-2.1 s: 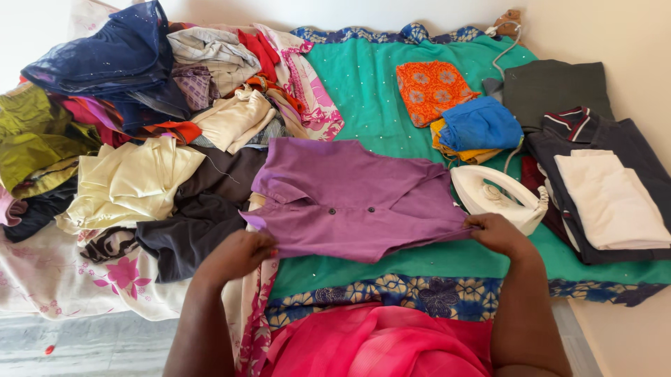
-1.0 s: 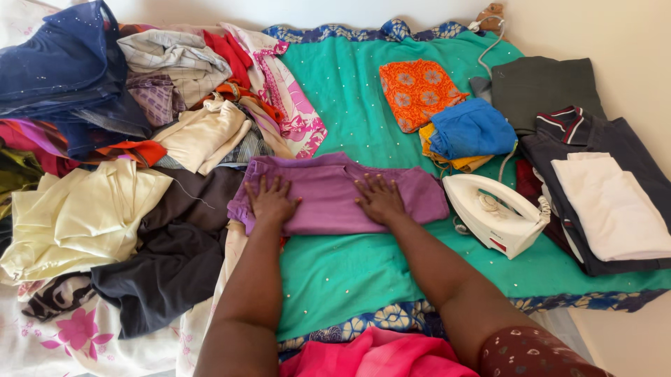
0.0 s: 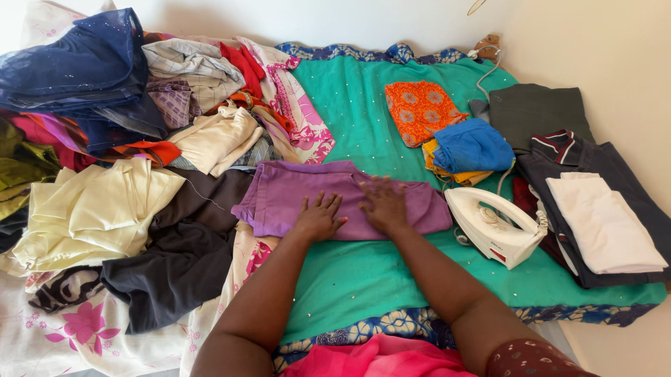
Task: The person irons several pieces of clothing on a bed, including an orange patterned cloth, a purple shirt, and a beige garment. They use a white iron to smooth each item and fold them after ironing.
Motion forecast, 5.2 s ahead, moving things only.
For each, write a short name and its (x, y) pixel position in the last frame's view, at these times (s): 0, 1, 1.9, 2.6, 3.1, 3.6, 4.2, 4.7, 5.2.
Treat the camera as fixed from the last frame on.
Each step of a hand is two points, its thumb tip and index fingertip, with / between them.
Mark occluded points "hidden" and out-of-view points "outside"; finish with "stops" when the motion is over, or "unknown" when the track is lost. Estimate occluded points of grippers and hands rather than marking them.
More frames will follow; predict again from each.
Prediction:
white iron: (495, 225) (495, 225) (490, 198) (324, 199) (354, 207) (431, 213) (434, 215) (458, 195) (488, 202)
left hand: (346, 219)/(339, 195) (306, 219)/(292, 202) (308, 219)/(294, 201) (292, 200)/(274, 192) (315, 232)/(294, 203) (316, 230)/(295, 201) (355, 230)/(349, 211) (323, 221)/(311, 201) (325, 223)/(314, 203)
right hand: (360, 205)/(363, 182) (392, 199)/(402, 177) (487, 187)/(496, 161) (317, 184)/(314, 171) (346, 199)/(339, 178) (426, 201)/(425, 180) (424, 200)/(430, 183) (461, 187)/(476, 170) (475, 181)/(483, 169)

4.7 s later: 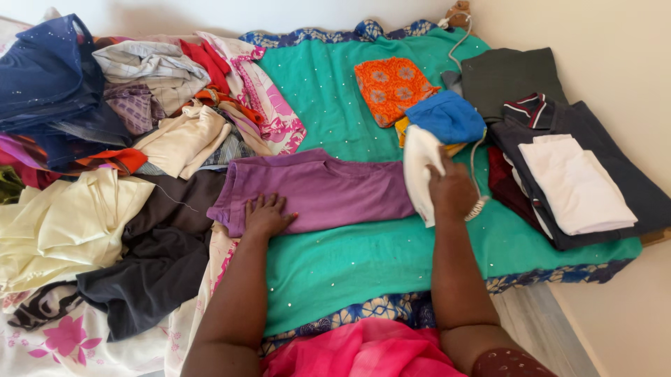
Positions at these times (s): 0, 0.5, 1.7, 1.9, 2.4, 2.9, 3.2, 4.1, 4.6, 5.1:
white iron: (430, 174) (459, 179) stops
left hand: (296, 213)/(283, 194) (298, 215)/(287, 196) (305, 220)/(302, 204) stops
right hand: (428, 167)/(442, 147) (444, 159)/(451, 145) (394, 188)/(417, 165) (396, 189)/(416, 165) (395, 188)/(417, 162) (393, 193)/(415, 162) (395, 194)/(413, 161) (394, 190)/(416, 161) (404, 188)/(420, 161) (423, 177)/(447, 146)

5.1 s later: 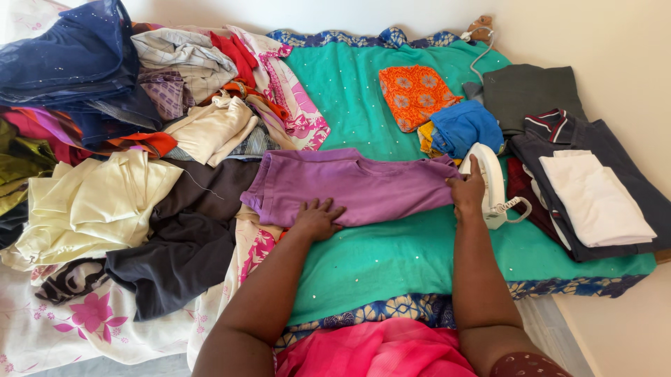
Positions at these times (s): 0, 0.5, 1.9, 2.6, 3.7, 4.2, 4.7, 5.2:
purple shirt: (349, 188) (317, 189) (347, 181) (351, 186) (350, 187) (351, 185) (353, 187) (357, 192)
left hand: (343, 229)/(345, 205) (328, 206)/(320, 195) (344, 214)/(359, 188) (362, 212)/(360, 192) (366, 215)/(373, 208) (352, 221)/(356, 199) (358, 218)/(367, 210) (369, 235)/(373, 214)
right hand: (445, 181)/(470, 153) (349, 212)/(345, 186) (354, 191)/(357, 179) (375, 174)/(381, 167) (366, 195)/(366, 165) (362, 194)/(372, 168) (382, 177)/(392, 153) (486, 190)/(491, 158)

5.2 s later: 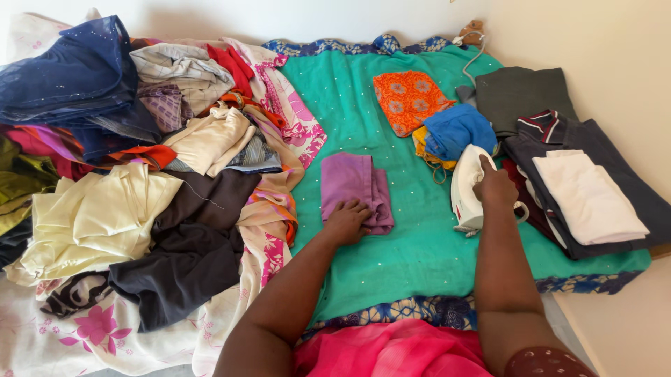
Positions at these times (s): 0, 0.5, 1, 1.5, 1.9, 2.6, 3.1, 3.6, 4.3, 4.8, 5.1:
purple shirt: (354, 192) (341, 194) (344, 207) (336, 200) (342, 201) (334, 197) (336, 207) (336, 198) (354, 194) (352, 187) (346, 184)
white iron: (475, 188) (368, 186) (351, 181) (356, 193) (355, 181) (356, 194) (348, 191) (357, 184) (414, 199) stops
left hand: (368, 234)/(371, 213) (363, 244)/(353, 230) (329, 204)/(321, 199) (334, 223)/(314, 198) (333, 222)/(314, 200) (331, 226)/(313, 203) (331, 211)/(317, 204) (329, 217)/(316, 198) (331, 214)/(318, 196) (337, 203)/(337, 187) (338, 188)/(343, 176)
right hand: (480, 186)/(485, 155) (378, 179)/(356, 154) (355, 170)/(337, 153) (355, 175)/(344, 165) (362, 167)/(343, 153) (364, 186)/(347, 164) (345, 184)/(335, 161) (358, 170)/(352, 150) (419, 190)/(408, 167) (330, 182)/(337, 177) (340, 179)/(337, 166)

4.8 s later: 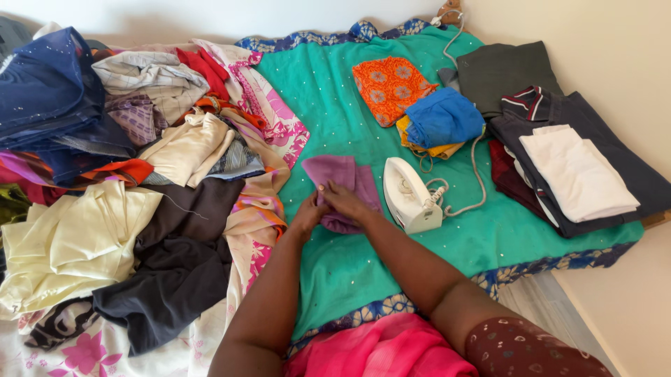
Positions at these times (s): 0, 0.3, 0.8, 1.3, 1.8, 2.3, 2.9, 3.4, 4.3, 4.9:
purple shirt: (343, 188) (335, 190) (342, 175) (387, 84) stops
beige drawstring trousers: (188, 149) (188, 149) (188, 149) (188, 149) (188, 149) (188, 149) (190, 147) (196, 146) (316, 193) (353, 209)
left hand: (330, 207)/(329, 189) (327, 193)/(332, 178) (336, 205)/(331, 182) (343, 213)/(336, 199) (343, 213)/(337, 203) (290, 188)/(281, 180) (201, 180)/(188, 167) (190, 156)/(182, 159) (293, 192)/(289, 185) (327, 213)/(308, 196)
right hand: (320, 186)/(328, 179) (328, 184)/(324, 170) (359, 166)/(345, 151) (416, 77)/(420, 77) (402, 148)/(398, 136) (361, 254)/(359, 246) (363, 255)/(364, 251) (364, 253)/(365, 251) (367, 242)/(368, 240) (377, 222)/(394, 188)

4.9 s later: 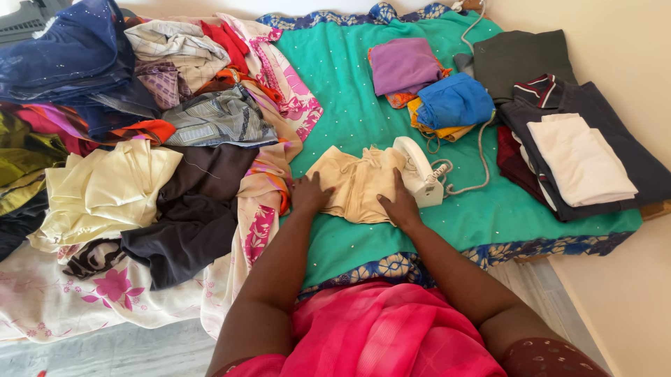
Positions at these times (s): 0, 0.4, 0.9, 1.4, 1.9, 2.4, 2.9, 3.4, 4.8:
white iron: (419, 173) (419, 173) (419, 173) (419, 173) (419, 173) (419, 173) (419, 173) (419, 173) (313, 189)
beige drawstring trousers: (356, 184) (352, 185) (323, 177) (317, 177) (314, 178) (309, 181) (311, 179) (218, 186) (212, 199)
left hand: (332, 188)/(315, 171) (315, 173)/(304, 165) (284, 182)/(268, 159) (263, 179)/(262, 166) (321, 189)/(307, 179) (333, 183)/(318, 164) (300, 160)/(300, 153) (30, 205)/outside (278, 187)/(268, 178)
right hand: (378, 197)/(397, 166) (387, 192)/(389, 163) (328, 204)/(328, 177) (376, 157)/(371, 141) (366, 180)/(367, 163) (344, 201)/(341, 178) (343, 185)/(342, 164) (351, 183)/(350, 167) (315, 173)/(301, 162)

